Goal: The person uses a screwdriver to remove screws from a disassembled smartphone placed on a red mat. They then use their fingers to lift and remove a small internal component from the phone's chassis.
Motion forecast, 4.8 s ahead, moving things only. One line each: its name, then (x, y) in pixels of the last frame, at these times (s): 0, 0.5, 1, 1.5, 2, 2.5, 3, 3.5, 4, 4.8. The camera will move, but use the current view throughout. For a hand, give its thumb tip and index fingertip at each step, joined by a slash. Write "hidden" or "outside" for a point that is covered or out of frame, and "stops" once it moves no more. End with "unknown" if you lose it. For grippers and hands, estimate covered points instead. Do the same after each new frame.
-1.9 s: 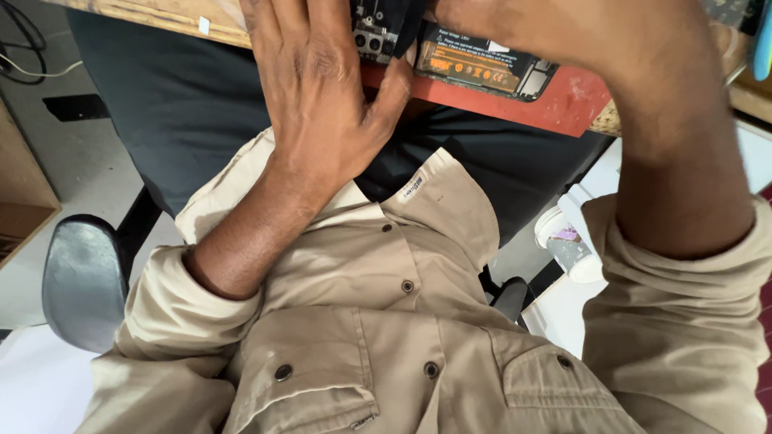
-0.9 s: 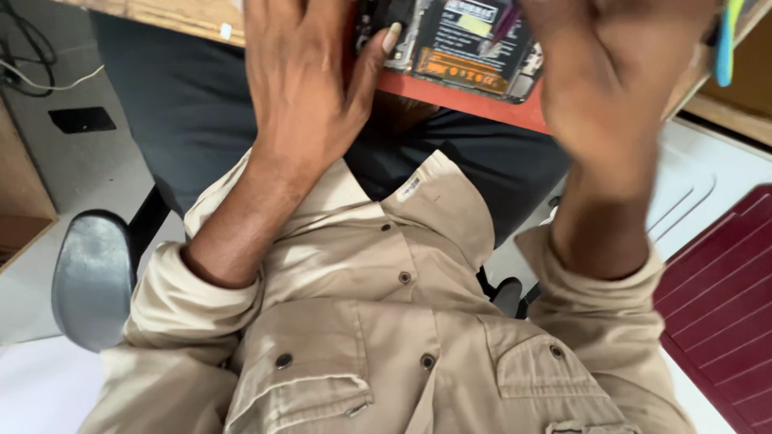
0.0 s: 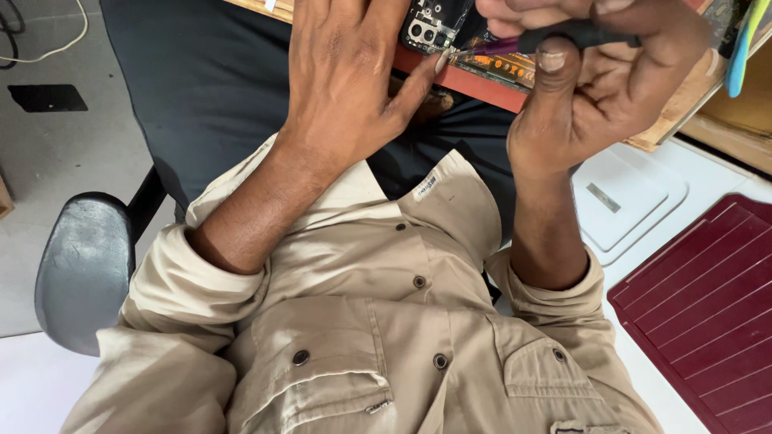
black and purple screwdriver: (545, 39) (514, 59) (504, 78) (512, 85) (510, 75) (494, 73) (501, 64) (509, 58) (520, 60) (532, 65)
left hand: (433, 58)/outside (425, 56)/outside (419, 52)/outside (435, 80)/(485, 5) (421, 74)/(427, 24) (421, 76)/(431, 27) (419, 77)/(438, 26) (426, 71)/(432, 24) (426, 67)/(438, 24) (435, 74)/(438, 40)
right hand: (551, 56)/(608, 18) (484, 84)/(553, 32) (504, 94)/(511, 89) (520, 91)/(534, 77) (488, 85)/(545, 43) (475, 89)/(540, 56) (508, 80)/(537, 53) (537, 80)/(534, 59) (527, 75)/(549, 47) (506, 78)/(544, 46)

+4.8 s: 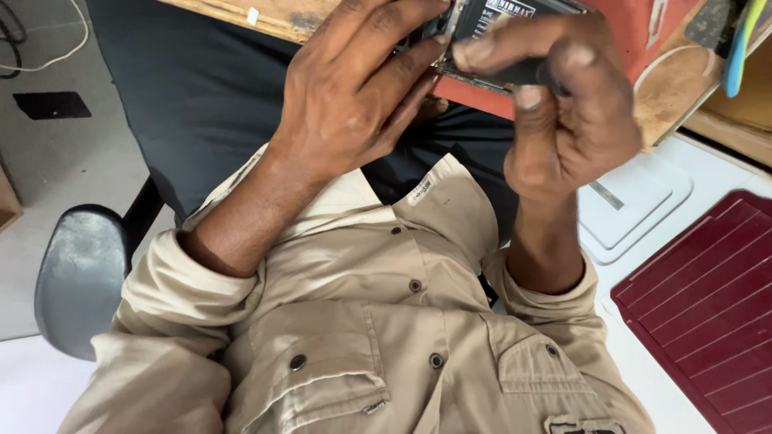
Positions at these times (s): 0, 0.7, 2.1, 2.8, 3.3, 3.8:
black and purple screwdriver: (521, 72) (513, 86) (558, 77) (566, 41) (562, 39) (558, 41)
left hand: (428, 78)/(430, 44) (421, 44)/(412, 21) (423, 86)/(419, 72) (417, 71)/(421, 53) (413, 62)/(413, 52) (420, 78)/(423, 58)
right hand: (497, 85)/(533, 55) (483, 109)/(540, 90) (541, 86)/(684, 43) (557, 50)/outside (580, 31)/outside (574, 35)/outside

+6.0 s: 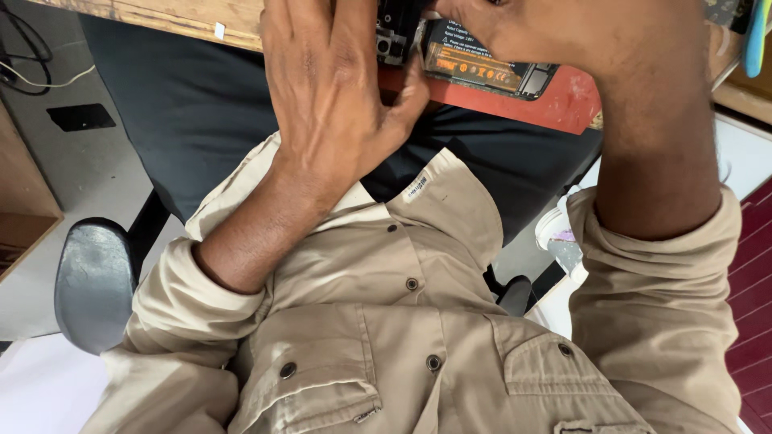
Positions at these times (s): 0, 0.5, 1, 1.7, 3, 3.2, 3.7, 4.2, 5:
black and purple screwdriver: hidden hidden hidden outside (410, 55) (402, 66) (412, 47) (409, 56) (396, 62)
left hand: (394, 73)/outside (393, 74)/outside (398, 68)/outside (398, 83)/outside (392, 82)/(376, 28) (394, 81)/(377, 31) (396, 83)/(377, 30) (394, 79)/(382, 36) (409, 86)/(388, 40)

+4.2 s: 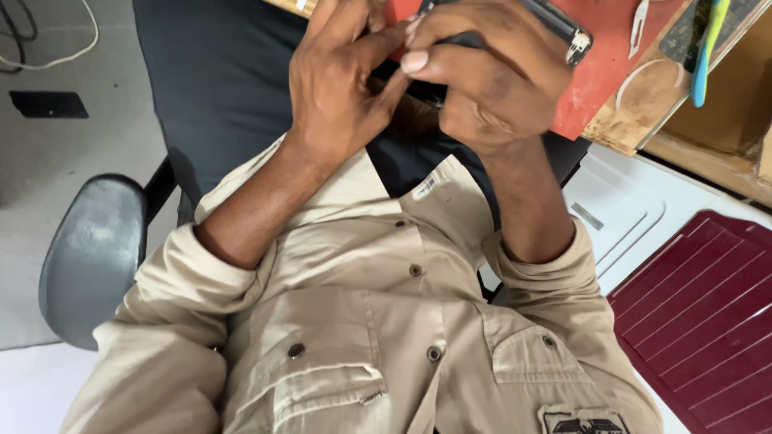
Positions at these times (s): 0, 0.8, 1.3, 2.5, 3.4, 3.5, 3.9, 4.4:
black and purple screwdriver: (451, 41) (439, 45) (436, 43) (456, 29) (462, 16) (500, 8) (521, 9) (520, 10)
left hand: (406, 80)/(403, 38) (420, 86)/(409, 41) (416, 83)/(408, 32) (422, 84)/(412, 30) (422, 69)/(418, 21) (424, 67)/(422, 17) (420, 99)/(436, 16) unknown
right hand: (438, 44)/(423, 48) (437, 51)/(435, 46) (450, 27)/(448, 23) (464, 34)/(461, 13) (460, 39)/(441, 31) (443, 28)/(461, 15) (449, 47)/(478, 14) (468, 35)/(494, 19)

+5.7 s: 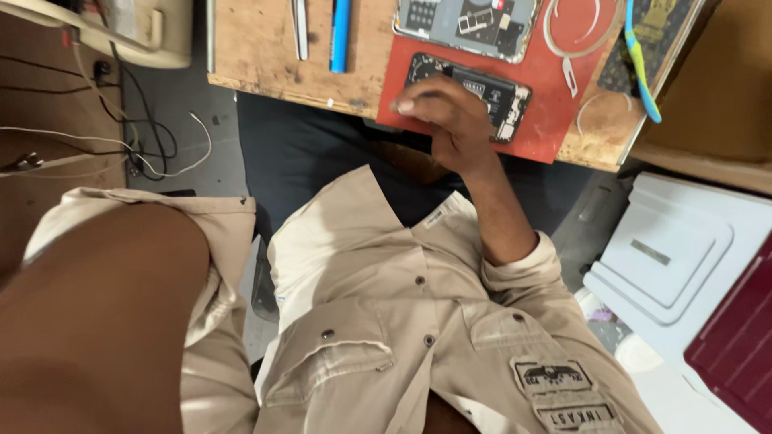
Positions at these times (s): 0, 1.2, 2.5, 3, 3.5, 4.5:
black and purple screwdriver: (425, 99) (455, 74) (422, 80) (436, 70) (416, 71) (430, 66)
left hand: (274, 163)/(257, 144) (395, 123)/(388, 121) (375, 58)/(371, 49) (382, 54)/(388, 42) (382, 72)/(383, 59) (390, 93)/(393, 74)
right hand: (422, 107)/(406, 106) (457, 80)/(478, 43) (411, 82)/(402, 82) (419, 75)/(406, 64) (424, 72)/(413, 62) (423, 73)/(422, 47)

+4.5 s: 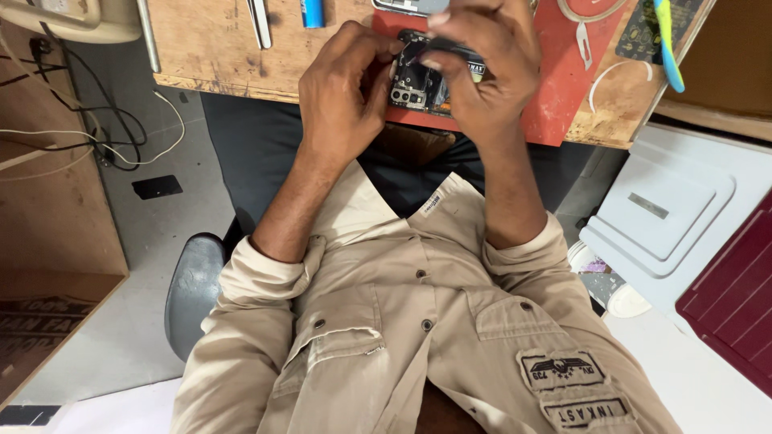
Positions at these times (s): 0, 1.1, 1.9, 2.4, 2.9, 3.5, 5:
black and purple screwdriver: (442, 45) (462, 40) (504, 20) (513, 20) (529, 19) hidden hidden
left hand: (388, 70)/(393, 48) (397, 74)/(397, 48) (401, 72)/(397, 79) (395, 66)/(396, 57) (381, 4)/outside (429, 130)/(390, 36) (412, 102)/(385, 35)
right hand: (432, 52)/(433, 21) (463, 44)/outside (505, 23)/outside (512, 23)/outside (540, 17)/outside (451, 71)/(439, 65) (421, 55)/(415, 41)

